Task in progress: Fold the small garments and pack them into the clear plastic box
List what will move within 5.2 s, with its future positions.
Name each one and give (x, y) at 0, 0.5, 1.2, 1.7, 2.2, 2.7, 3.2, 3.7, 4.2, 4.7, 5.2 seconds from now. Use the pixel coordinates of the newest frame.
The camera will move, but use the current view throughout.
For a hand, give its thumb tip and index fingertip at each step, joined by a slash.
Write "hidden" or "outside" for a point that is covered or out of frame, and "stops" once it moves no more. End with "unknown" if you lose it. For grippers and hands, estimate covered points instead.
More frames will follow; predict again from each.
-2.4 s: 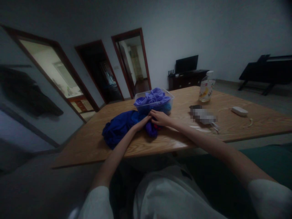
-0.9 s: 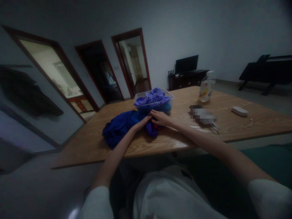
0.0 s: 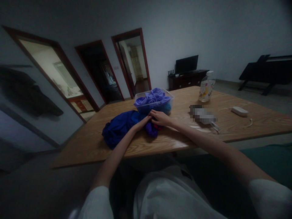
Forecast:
right hand: (151, 120)/(149, 117) (152, 120)/(149, 117) (152, 120)/(149, 116) (151, 120)/(149, 116) (151, 120)/(149, 116) (151, 120)/(149, 116) (151, 120)/(149, 116) (151, 120)/(150, 117) (153, 113)/(152, 113) (152, 119)/(149, 110) (150, 128)/(146, 110)

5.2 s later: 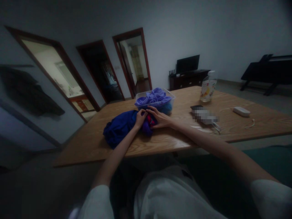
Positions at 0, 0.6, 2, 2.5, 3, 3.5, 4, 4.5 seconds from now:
purple and red small garment: (149, 123) (155, 122) (155, 122) (154, 123) stops
left hand: (147, 112)/(146, 113) (158, 127)/(155, 111) (158, 123)/(154, 110) (155, 120)/(153, 112) (152, 118)/(153, 114) (156, 120)/(154, 115) (155, 120)/(153, 115) (154, 117)/(154, 115)
right hand: (151, 128)/(147, 110) (154, 116)/(153, 113) (154, 117)/(153, 114) (152, 116)/(152, 114) (151, 123)/(149, 115) (152, 119)/(150, 116) (151, 120)/(150, 116) (150, 123)/(151, 117)

